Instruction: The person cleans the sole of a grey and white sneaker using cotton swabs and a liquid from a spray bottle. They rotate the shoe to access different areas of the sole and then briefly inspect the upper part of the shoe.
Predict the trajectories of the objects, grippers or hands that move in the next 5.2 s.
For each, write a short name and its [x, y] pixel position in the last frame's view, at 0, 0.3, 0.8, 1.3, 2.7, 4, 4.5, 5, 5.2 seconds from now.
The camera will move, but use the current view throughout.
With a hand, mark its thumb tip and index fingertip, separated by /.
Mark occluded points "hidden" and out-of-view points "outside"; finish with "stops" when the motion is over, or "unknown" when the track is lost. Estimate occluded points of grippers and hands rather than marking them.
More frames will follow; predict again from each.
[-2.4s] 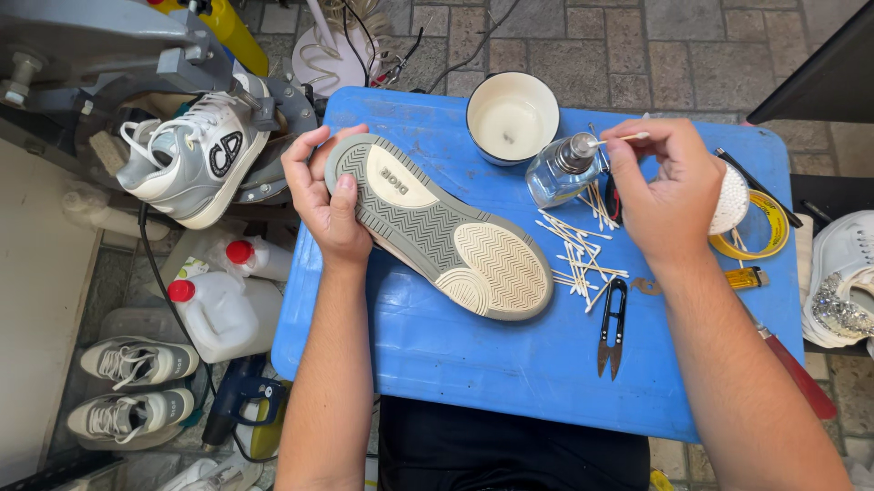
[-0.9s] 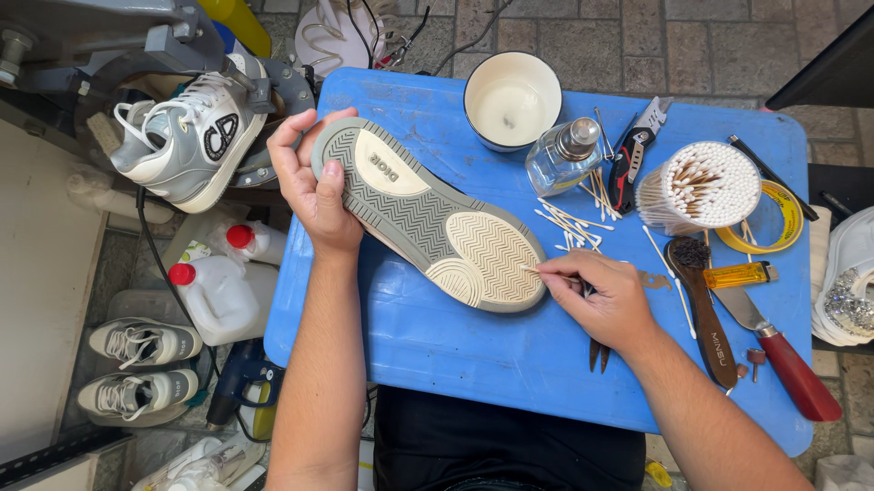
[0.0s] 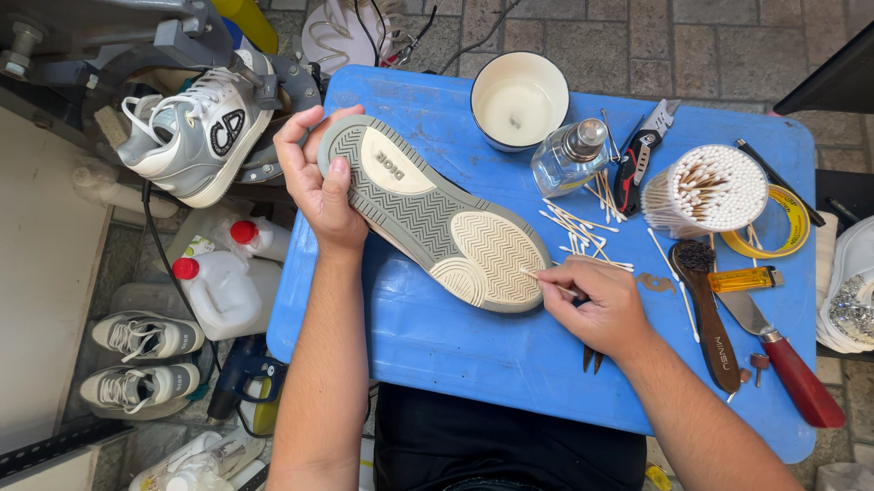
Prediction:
wooden cotton swab: [541, 277] [539, 276] [543, 267] [618, 129] [518, 287] [528, 275] [534, 276] [534, 276] [589, 202]
right hand: [541, 286]/[543, 278] [541, 286]/[540, 276] [548, 274]/[547, 266] [627, 138]/[630, 136] [526, 289]/[525, 281] [528, 281]/[530, 276] [534, 282]/[539, 279] [536, 278]/[537, 274] [589, 209]/[590, 207]

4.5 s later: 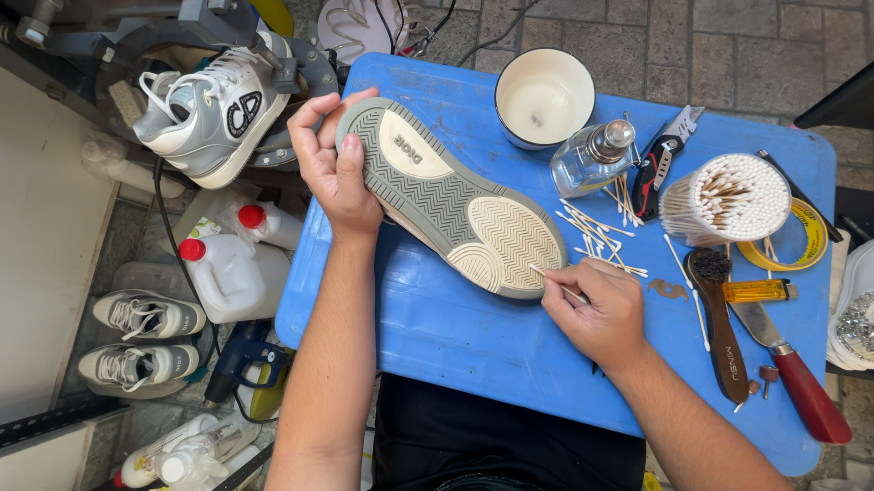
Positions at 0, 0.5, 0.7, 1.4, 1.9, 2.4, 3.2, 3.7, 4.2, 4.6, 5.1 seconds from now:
wooden cotton swab: [549, 276] [549, 276] [612, 204] [681, 133] [664, 160] [663, 154] [666, 156] [666, 155] [668, 154] [670, 153] [683, 144]
right hand: [548, 282]/[553, 279] [550, 278]/[552, 274] [610, 212]/[612, 209] [681, 132]/[673, 146] [618, 149]/[661, 162] [609, 154]/[648, 164] [611, 156]/[634, 149] [608, 154]/[655, 167] [608, 154]/[654, 168] [610, 150]/[656, 165] [621, 158]/[669, 167]

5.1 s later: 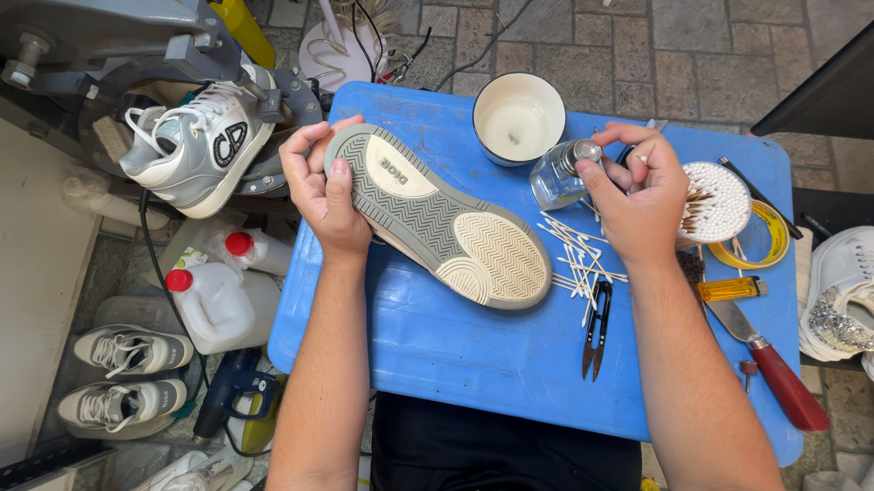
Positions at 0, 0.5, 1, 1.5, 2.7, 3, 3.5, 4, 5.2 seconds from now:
wooden cotton swab: [645, 155] [642, 170] [632, 150] [616, 158] [537, 286] [545, 275] [548, 273] [551, 268] [607, 150]
right hand: [590, 171]/[633, 178] [580, 164]/[629, 183] [653, 159]/[639, 174] [616, 167]/[623, 169] [543, 292]/[545, 286] [548, 288]/[548, 281] [550, 281]/[556, 282] [552, 278]/[558, 278] [614, 161]/[621, 161]

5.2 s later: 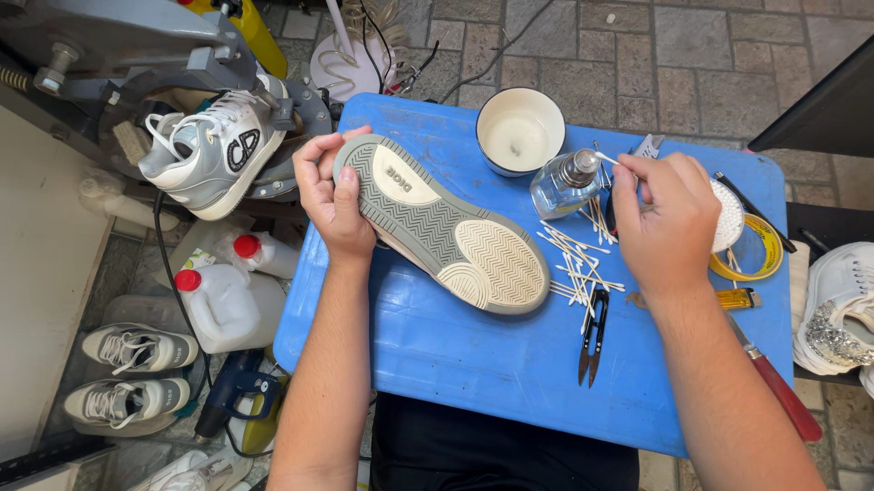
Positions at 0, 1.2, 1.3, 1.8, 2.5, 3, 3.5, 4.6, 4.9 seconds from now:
wooden cotton swab: [612, 161] [549, 283] [550, 273] [539, 284] [528, 287] [517, 284] [517, 291] hidden hidden
right hand: [619, 171]/[625, 171] [551, 284]/[549, 275] [548, 293]/[545, 283] [539, 289]/[536, 277] [528, 302]/[522, 293] [519, 300]/[515, 289] [525, 297]/[522, 288] [605, 272]/[611, 269] [612, 277]/[610, 264]

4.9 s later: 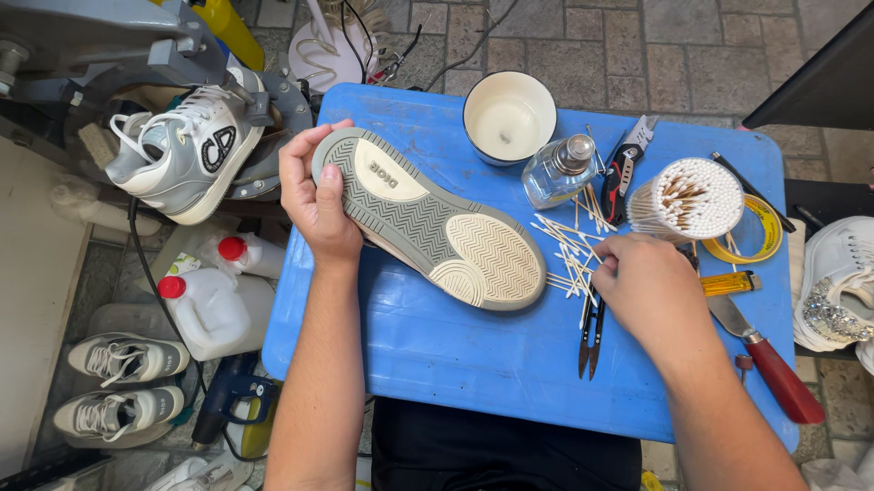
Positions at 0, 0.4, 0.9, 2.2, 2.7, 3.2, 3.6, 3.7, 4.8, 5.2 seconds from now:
wooden cotton swab: [595, 254] [641, 134] [623, 135] [493, 288] [506, 299] [501, 290] [492, 303] [491, 301] [499, 295] [498, 295]
right hand: [601, 267]/[599, 253] [626, 144]/[633, 134] [604, 144]/[608, 141] [483, 296]/[479, 284] [482, 304]/[479, 295] [486, 295]/[482, 286] [477, 305]/[475, 295] [477, 303]/[476, 294] [480, 303]/[478, 294] [481, 293]/[477, 283]

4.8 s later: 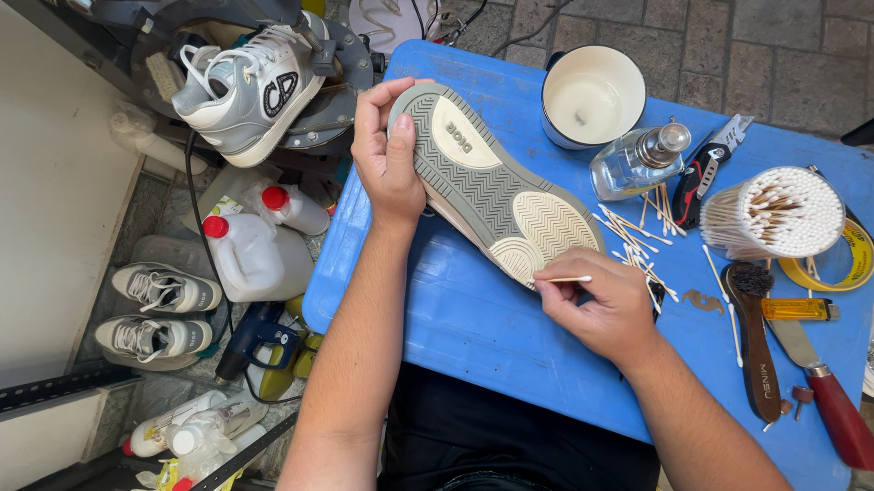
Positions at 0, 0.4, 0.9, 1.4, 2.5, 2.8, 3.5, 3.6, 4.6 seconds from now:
grey and white sneaker: [492, 188] [490, 188] [489, 190] [496, 194] [497, 231] [496, 238] [495, 233] [501, 231] [489, 250]
wooden cotton swab: [561, 280] [561, 279] [547, 265] [635, 223] [691, 212] hidden hidden hidden hidden
left hand: [405, 119]/[407, 85] [401, 117]/[400, 84] [392, 122]/[405, 83] [393, 121]/[421, 81] [476, 86]/[489, 89] [494, 84]/[474, 107] [488, 96]/[457, 116] [477, 115]/[455, 101] [419, 132]/[399, 178]
right hand: [538, 285]/[539, 275] [541, 274]/[540, 264] [546, 270]/[547, 256] [644, 225]/[638, 219] [688, 228]/[684, 218] [685, 229]/[688, 212] [569, 274]/[562, 211] [582, 264]/[563, 212] [622, 225]/[592, 223]

